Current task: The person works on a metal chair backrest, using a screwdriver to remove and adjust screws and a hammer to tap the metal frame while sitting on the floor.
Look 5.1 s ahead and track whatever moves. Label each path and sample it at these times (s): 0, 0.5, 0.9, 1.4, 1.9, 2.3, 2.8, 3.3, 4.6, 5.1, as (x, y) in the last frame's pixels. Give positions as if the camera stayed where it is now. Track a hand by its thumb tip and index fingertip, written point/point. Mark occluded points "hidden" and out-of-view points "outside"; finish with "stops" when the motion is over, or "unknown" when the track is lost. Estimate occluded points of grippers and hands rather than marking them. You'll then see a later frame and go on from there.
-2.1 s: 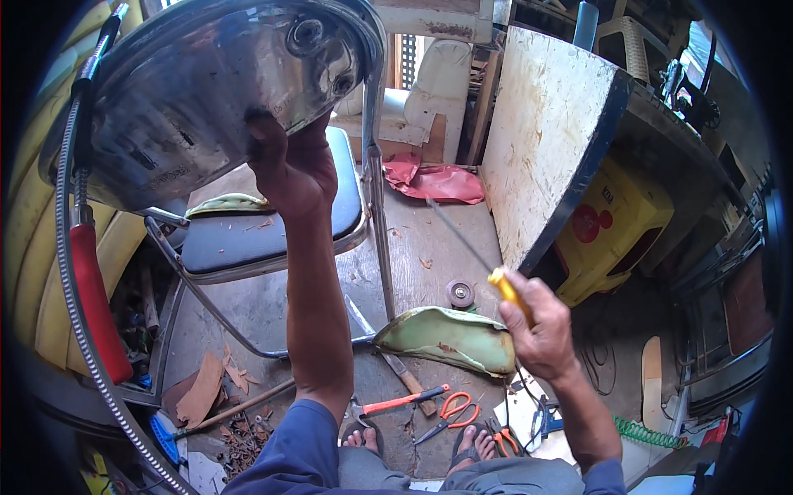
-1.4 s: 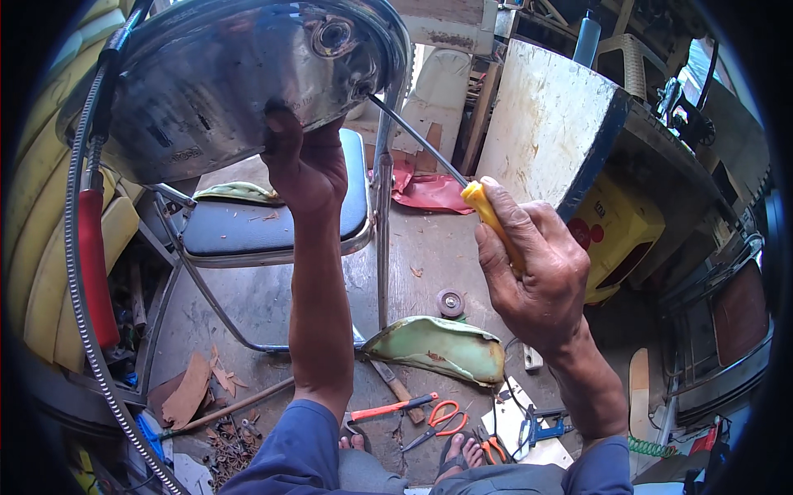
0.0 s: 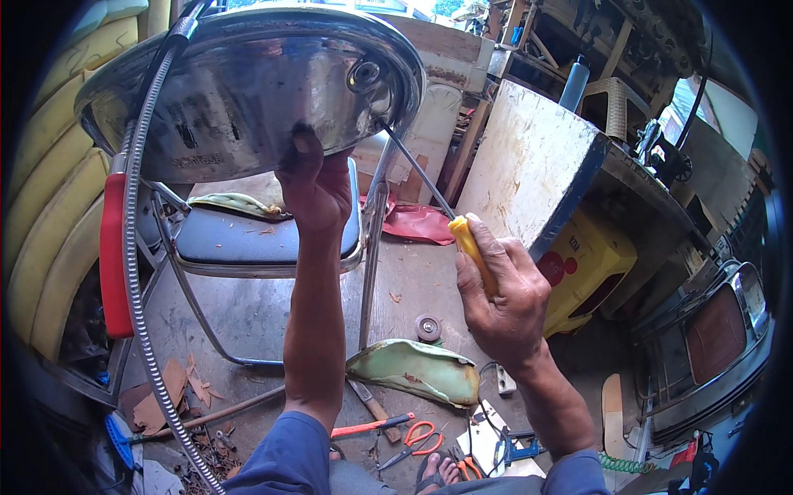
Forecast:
yellow-handled screwdriver: (458, 225) (438, 233) (421, 235) (403, 239) (397, 241) (448, 227) (474, 206) (465, 215) (465, 221) (479, 216)
left hand: (292, 140)/(295, 105) (301, 136)/(300, 104) (303, 135)/(298, 102) (307, 138)/(295, 105) (302, 132)/(298, 101) (306, 134)/(296, 99) (299, 140)/(299, 107) (306, 143)/(305, 115) (345, 141)/(331, 127) (358, 141)/(344, 135)
right hand: (462, 262)/(473, 216) (437, 274)/(454, 225) (414, 273)/(437, 225) (392, 276)/(418, 230) (386, 278)/(412, 232) (455, 257)/(468, 211) (488, 238)/(493, 206) (474, 250)/(481, 218) (476, 246)/(480, 219) (484, 241)/(486, 205)

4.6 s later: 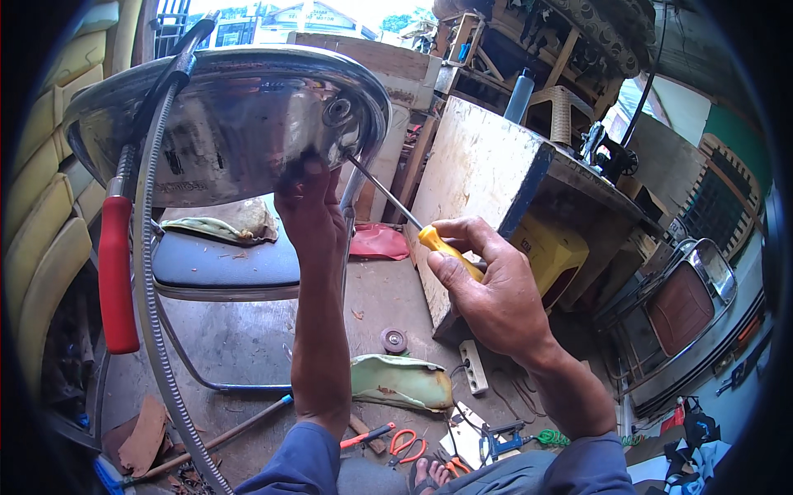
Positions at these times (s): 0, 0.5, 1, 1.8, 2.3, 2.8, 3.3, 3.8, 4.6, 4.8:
yellow-handled screwdriver: (429, 235) (440, 230) (433, 247) (449, 277) (405, 145) (375, 132) (393, 139) (390, 142) (407, 156) (404, 156)
left hand: (313, 168)/(299, 154) (325, 168)/(312, 162) (319, 164)/(309, 160) (281, 147)/(274, 123) (293, 152)/(281, 120) (297, 150)/(309, 126) (291, 145)/(293, 113) (296, 143)/(298, 114) (300, 151)/(300, 110) (277, 151)/(296, 109)
right hand: (441, 257)/(442, 232) (447, 251)/(446, 220) (430, 262)/(429, 234) (450, 289)/(443, 268) (393, 163)/(390, 153) (359, 147)/(364, 133) (395, 152)/(377, 141) (398, 152)/(380, 139) (414, 165)/(400, 148) (413, 167)/(395, 155)

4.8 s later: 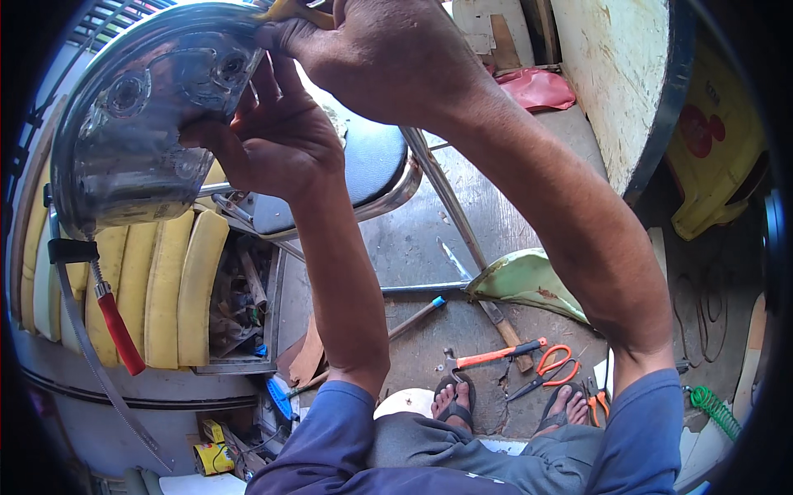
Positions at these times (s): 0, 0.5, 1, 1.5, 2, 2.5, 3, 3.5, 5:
yellow-handled screwdriver: (285, 9) (288, 8) (292, 13) (293, 17) (292, 8) (457, 89) (459, 129) (453, 105) (349, 118)
left hand: (171, 154)/(195, 70) (175, 156)/(197, 63) (190, 135)/(200, 72) (212, 118)/(214, 76) (215, 111)/(210, 78) (218, 117)/(207, 83) (240, 111)/(228, 88) (254, 98)/(235, 74) (260, 79)/(256, 86)
right hand: (307, 11)/(286, 15) outside/(293, 5) (309, 17)/(293, 19) (320, 10)/(295, 22) (302, 13)/(290, 8) (430, 121)/(420, 52) (465, 163)/(441, 90) (443, 141)/(432, 74) (381, 193)/(395, 103)

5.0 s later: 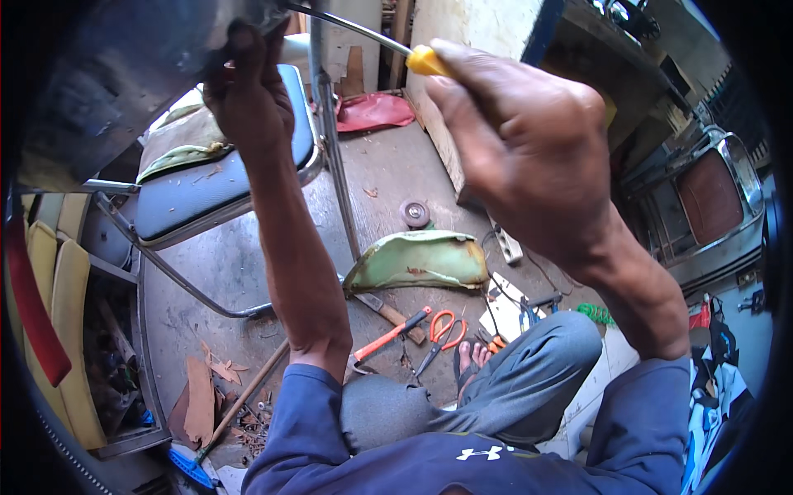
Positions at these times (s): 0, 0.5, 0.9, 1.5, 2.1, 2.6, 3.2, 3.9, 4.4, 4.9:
yellow-handled screwdriver: (424, 59) (424, 72) (407, 99) (413, 101) (408, 109) (410, 110) (415, 104) (386, 307) (378, 291) (378, 291)
orange-handled claw hammer: (385, 339) (385, 339) (385, 339) (385, 339) (385, 339) (385, 339) (385, 339) (385, 339) (393, 343) (392, 92)
left hand: (245, 37)/(239, 42) (250, 46)/(227, 36) (228, 62)/(220, 42) (245, 47)/(223, 39) (252, 42)/(227, 43) (264, 46)/(243, 45) (262, 44)/(238, 39) (227, 65)/(218, 15) (205, 65)/(209, 14) (190, 57)/(189, 49)
right hand: (441, 91)/(442, 62) (447, 111)/(439, 68) (440, 129)/(415, 61) (431, 132)/(423, 84) (432, 103)/(405, 111) (427, 139)/(427, 82) (446, 92)/(417, 110) (391, 316)/(385, 302) (372, 352)/(366, 344) (366, 125)/(363, 97)

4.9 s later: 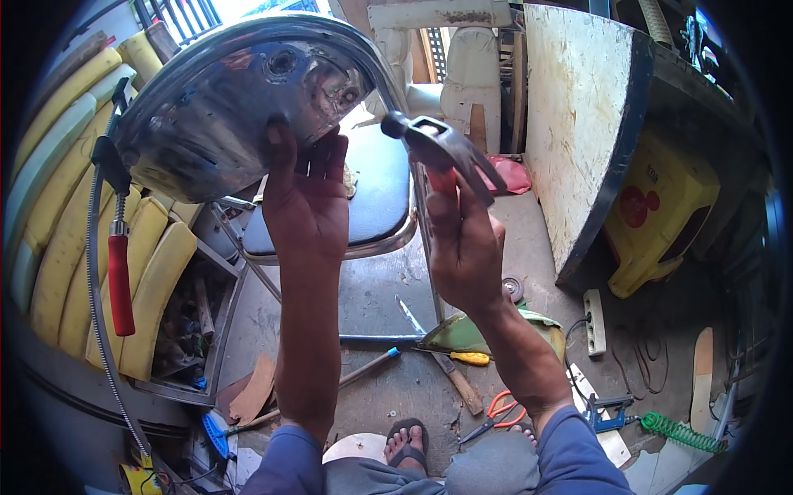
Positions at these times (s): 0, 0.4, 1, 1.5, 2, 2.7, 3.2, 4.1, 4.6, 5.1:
orange-handled claw hammer: (446, 192) (428, 161) (391, 151) (474, 183) (428, 326) (457, 396) stops
left hand: (277, 136)/(284, 118) (287, 140)/(271, 123) (281, 138)/(275, 124) (297, 133)/(277, 121) (281, 137)/(279, 122) (225, 152)/(242, 121) (225, 148)/(254, 124) (322, 190)/(320, 184) (395, 356)/(399, 352) (387, 421)/(384, 414)
right hand: (435, 213)/(437, 184) (401, 166)/(409, 129) (396, 169)/(409, 131) (425, 191)/(431, 163) (425, 333)/(427, 326) (359, 23)/(357, 34) (349, 9)/(334, 57) (462, 279)/(461, 274) (446, 409)/(449, 409) (448, 415)/(450, 413)

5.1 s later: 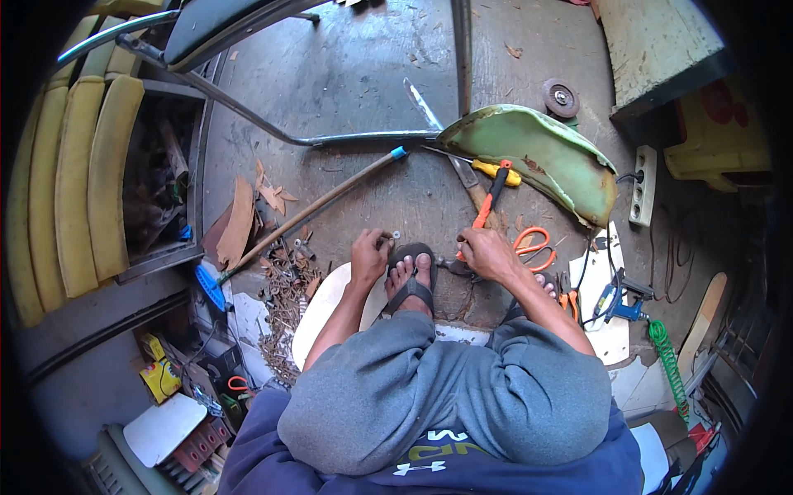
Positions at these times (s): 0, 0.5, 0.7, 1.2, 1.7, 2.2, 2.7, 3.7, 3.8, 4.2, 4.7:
yellow-handled screwdriver: (478, 165) (478, 165) (478, 165) (478, 165) (478, 165) (478, 165) (478, 166) (545, 201) (550, 202) (584, 207) (584, 207)
white rounded backrest board: (328, 312) (328, 312) (334, 316) (249, 291) (188, 213) (219, 196) (219, 196) (219, 196) (219, 196) (219, 196) hidden
left hand: (390, 242)/(386, 234) (339, 262)/(332, 247) (339, 288)/(329, 276) (220, 264)/(218, 260) (196, 263)/(199, 265) (356, 273)/(350, 263) (406, 215)/(403, 212) (390, 57)/(404, 54) outside unknown
right hand: (464, 245)/(466, 242) (485, 248)/(486, 243) (485, 249)/(486, 244) (496, 256)/(497, 250) (498, 253)/(499, 248) (507, 253)/(509, 247) (507, 191)/(510, 165) (508, 205)/(514, 182) (518, 157)/(525, 123) unknown

